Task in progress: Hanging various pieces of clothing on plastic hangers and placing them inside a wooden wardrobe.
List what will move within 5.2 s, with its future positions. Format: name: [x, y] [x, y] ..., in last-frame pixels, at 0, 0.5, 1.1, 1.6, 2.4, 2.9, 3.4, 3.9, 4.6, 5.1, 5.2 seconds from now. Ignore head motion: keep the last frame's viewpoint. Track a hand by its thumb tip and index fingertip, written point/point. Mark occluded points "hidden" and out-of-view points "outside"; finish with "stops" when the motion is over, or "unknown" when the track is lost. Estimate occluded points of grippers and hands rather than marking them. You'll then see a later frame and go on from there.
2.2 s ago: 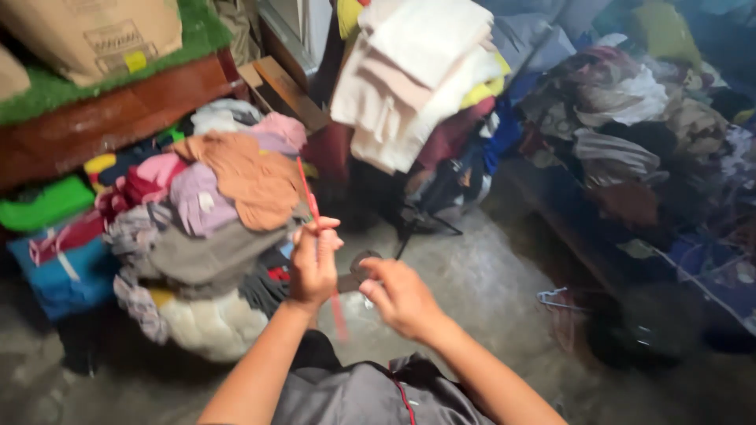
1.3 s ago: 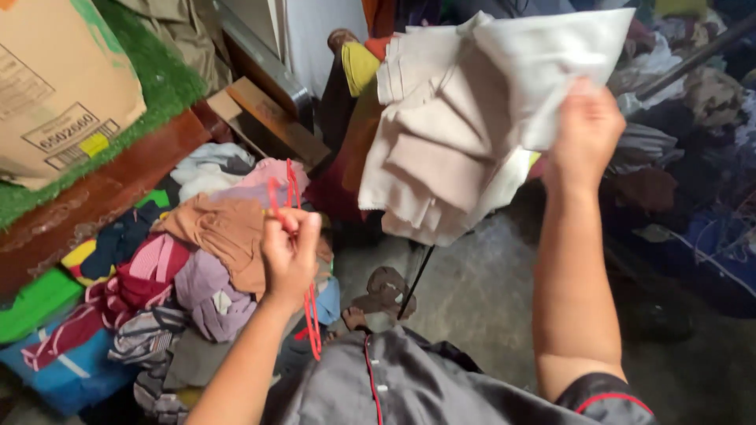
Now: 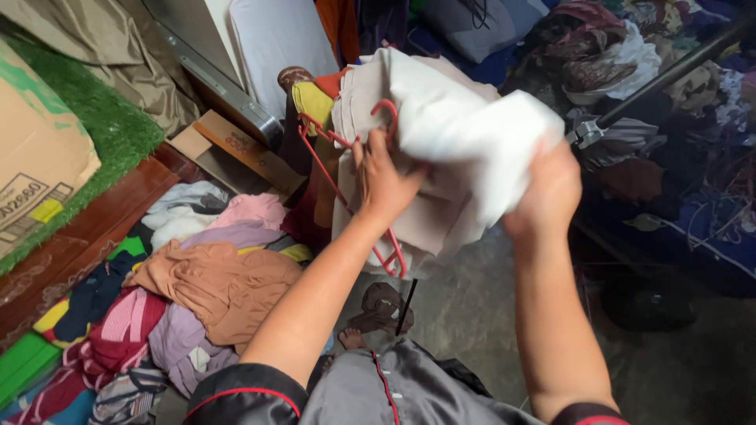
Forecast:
red plastic hanger: [352, 183] [364, 196] [329, 213] [346, 212] [111, 396] outside outside [136, 394] [242, 301] [277, 271] [287, 269]
white folded cloth: [478, 133] [490, 73] [410, 93] stops
cream cloth: [390, 176] [390, 176] [460, 88] [501, 82] [402, 227] [264, 310] [279, 360] [300, 264] [334, 276] [319, 225] [324, 224]
pinkish beige cloth: [425, 218] [425, 218] [425, 218] [425, 218] [425, 218] [425, 218] [425, 218] [425, 218] [425, 218] [486, 143] [506, 147]
left hand: [420, 166]/[397, 134] [402, 151]/[376, 145] [351, 165]/[343, 155] [378, 175]/[356, 150] outside/[80, 377] outside outside [40, 356]/[100, 386] [174, 271]/[198, 313] [221, 235]/[246, 267] [233, 231]/[256, 261]
right hand: [535, 143]/[515, 133] [502, 66]/[532, 45] [492, 102]/[486, 96] [618, 27]/[559, 14] [439, 278]/[398, 239] outside/[195, 373] [263, 310]/[274, 287] [330, 238]/[331, 245] [383, 233]/[400, 202] [518, 157]/[505, 147] [539, 158]/[528, 139]

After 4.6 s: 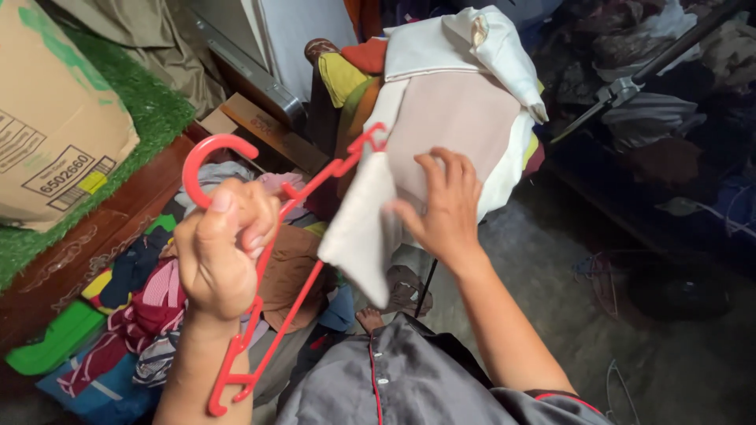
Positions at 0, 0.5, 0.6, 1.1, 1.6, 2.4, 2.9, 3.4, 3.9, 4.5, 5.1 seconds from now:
red plastic hanger: [281, 230] [309, 214] [318, 214] [336, 209] [386, 215] [289, 164] [242, 167] [133, 254] [143, 287] [131, 309] [131, 334]
white folded cloth: [463, 50] [463, 50] [463, 50] [463, 50] [448, 57] [465, 36] [455, 34] [442, 50] [371, 110] stops
cream cloth: [361, 224] [345, 179] [349, 178] [355, 175] [333, 214] [316, 193] [308, 173] [269, 161] [218, 146] [263, 197] [261, 211]
pinkish beige cloth: [455, 124] [511, 101] [532, 101] [447, 138] [444, 158] [388, 98] [338, 85] [223, 145] [152, 225] [236, 237] [209, 263]
left hand: [223, 195]/[242, 241] [259, 177]/[280, 211] [269, 174]/[290, 207] [308, 168]/[317, 197] [422, 185]/[387, 167] [306, 96]/[289, 98] [222, 92]/[202, 110] outside [21, 245]/[35, 218] [136, 232]/[80, 242] [193, 237]/[122, 242]
right hand: [408, 190]/[425, 159] [544, 113]/[531, 104] [566, 110]/[555, 92] [417, 206]/[418, 171] [467, 89]/[485, 47] [500, 58]/[509, 43] [485, 59]/[495, 44] [489, 60]/[496, 46] [368, 177]/[354, 147] [309, 240]/[310, 199] [324, 203]/[325, 167]

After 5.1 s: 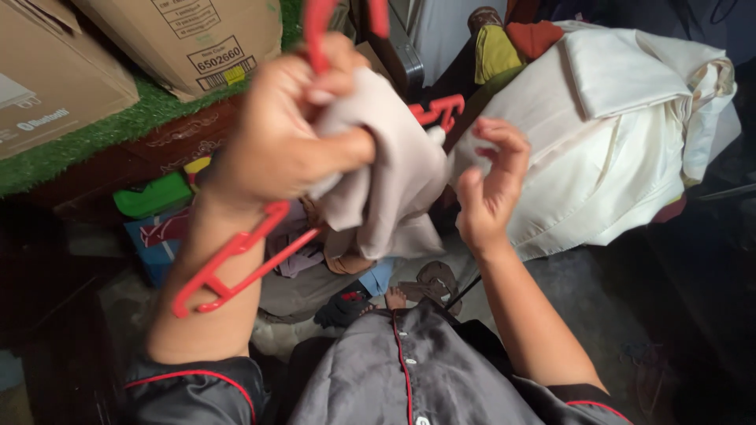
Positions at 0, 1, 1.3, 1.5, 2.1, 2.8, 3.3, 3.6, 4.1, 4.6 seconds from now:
red plastic hanger: [289, 201] [359, 216] [355, 223] [353, 256] [355, 268] [356, 248] [336, 259] [333, 265] [339, 254] [329, 245]
cream cloth: [436, 139] hidden hidden hidden [386, 293] [386, 285] [365, 292] [364, 292] [361, 292] [369, 248]
pinkish beige cloth: [384, 165] [494, 118] [492, 169] [513, 150] [537, 129] [426, 187] [416, 201] [406, 197] [415, 200] [431, 162]
left hand: [365, 140]/[316, 118] [441, 140]/[380, 140] [447, 168]/[407, 149] [448, 209]/[451, 165] [441, 227]/[448, 201] [411, 173]/[421, 175] [378, 203]/[399, 197] [365, 210]/[393, 194] [397, 175]/[403, 186] [379, 122]/[375, 163]
right hand: [460, 163]/[471, 130] [508, 96]/[512, 79] [544, 98]/[528, 80] [603, 61]/[566, 37] [665, 23]/[622, 0] [425, 223]/[427, 191] [549, 134]/[532, 113] [488, 172]/[474, 193] [458, 169]/[448, 163] [477, 131]/[484, 100]

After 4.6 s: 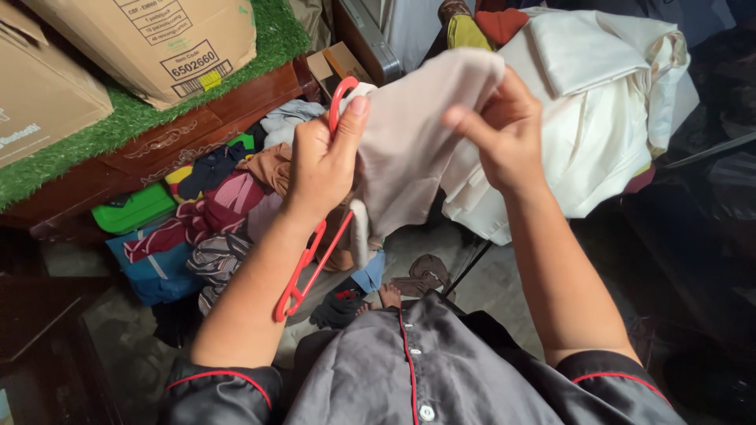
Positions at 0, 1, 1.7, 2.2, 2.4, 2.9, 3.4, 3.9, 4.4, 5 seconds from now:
red plastic hanger: [319, 230] [307, 179] [306, 268] [321, 241] [359, 198] [352, 174] [366, 174] [370, 181] [389, 183] [408, 190]
cream cloth: [359, 230] [337, 160] hidden hidden hidden [442, 138] [446, 148] [457, 152] [470, 161] [484, 166]
pinkish beige cloth: [413, 142] [539, 106] [387, 133] [368, 207] [377, 250] [378, 208] [389, 225] [401, 223] [396, 255] [398, 266]
left hand: [359, 104]/[359, 147] [282, 97]/[310, 129] [337, 72]/[365, 100] [332, 87]/[353, 112] [337, 83]/[348, 137] [303, 51]/[325, 115] [329, 68]/[347, 127] [334, 78]/[354, 132] [365, 91]/[378, 146] [354, 132]/[367, 177]
right hand: [455, 109]/[459, 78] [564, 132]/[593, 55] [410, 130]/[441, 63] [374, 211]/[366, 199] [369, 212]/[362, 200] [374, 273]/[394, 244] [374, 273]/[382, 251] [426, 235]/[417, 220] [399, 223]/[387, 207] [384, 233]/[428, 190]

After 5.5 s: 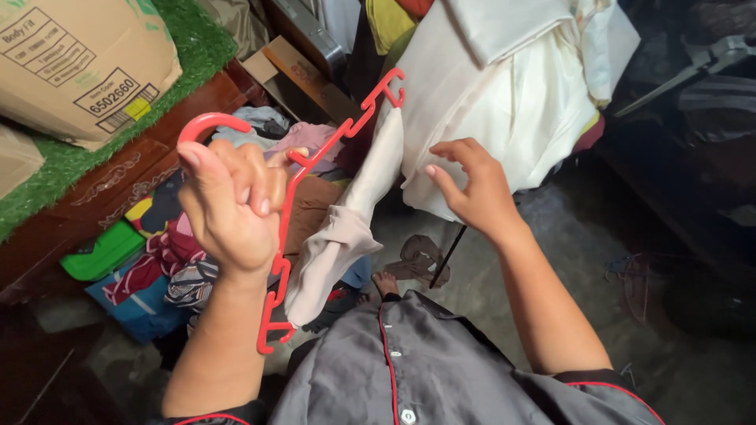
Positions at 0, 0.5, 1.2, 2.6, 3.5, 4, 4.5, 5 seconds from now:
red plastic hanger: [298, 195] [295, 195] [285, 198] [275, 167] [300, 172] [318, 166] [320, 164] [315, 170]
white folded cloth: [520, 26] [520, 26] [520, 26] [520, 26] [572, 2] [593, 23] [588, 6] [590, 8]
cream cloth: [378, 163] [367, 158] [351, 166] [327, 131] [359, 153] [375, 151] stops
pinkish beige cloth: [328, 260] [332, 269] [323, 274] [330, 243] [324, 245] [338, 233] [341, 231] [334, 236]
off-white long cloth: [439, 89] [439, 89] [439, 89] [439, 89] [439, 89] [439, 89] [439, 89] [453, 68]
left hand: [178, 153]/[237, 201] [195, 150]/[247, 200] [187, 158]/[241, 205] [164, 113]/[231, 165] [218, 142]/[253, 184] [243, 128]/[272, 173] [249, 124]/[277, 168] [247, 131]/[276, 174]
right hand: [423, 175]/[433, 152] [353, 222]/[357, 217] [331, 248]/[346, 235] [331, 315]/[334, 302] outside [588, 24]/[594, 19] [572, 27]/[609, 9] [460, 71]/[507, 37]

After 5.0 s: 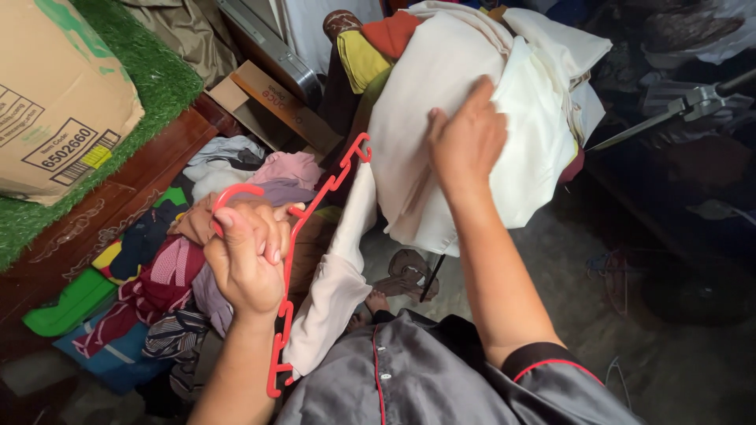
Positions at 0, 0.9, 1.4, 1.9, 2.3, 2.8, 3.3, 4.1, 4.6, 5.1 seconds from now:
red plastic hanger: [298, 242] [272, 246] [284, 244] [283, 247] [259, 243] [257, 270] [244, 287] outside [233, 392] [312, 272]
cream cloth: [357, 213] [324, 211] [337, 215] [343, 219] [319, 203] [324, 232] [294, 242] outside [327, 324] [382, 220]
pinkish beige cloth: [324, 313] [302, 309] [312, 315] [317, 317] [300, 311] [308, 348] [301, 351] outside outside [386, 335]
off-white long cloth: [431, 106] [444, 120] [436, 122] [469, 124] [495, 121] [492, 133] [478, 132] [478, 132] [478, 132] [472, 135]
left hand: [219, 214]/[255, 249] [195, 215]/[235, 246] [204, 218]/[239, 242] [194, 219]/[230, 245] [152, 219]/[212, 253] [131, 258]/[200, 285] [138, 291]/[205, 307] outside outside [172, 278]/[242, 300]
right hand: [439, 111]/[484, 78] [462, 144]/[461, 113] [461, 97]/[482, 52] outside [574, 36]/[523, 20] [589, 27]/[598, 15] [360, 262]/[359, 242] [300, 395]/[281, 364] [547, 122]/[570, 101] [549, 68]/[558, 81]

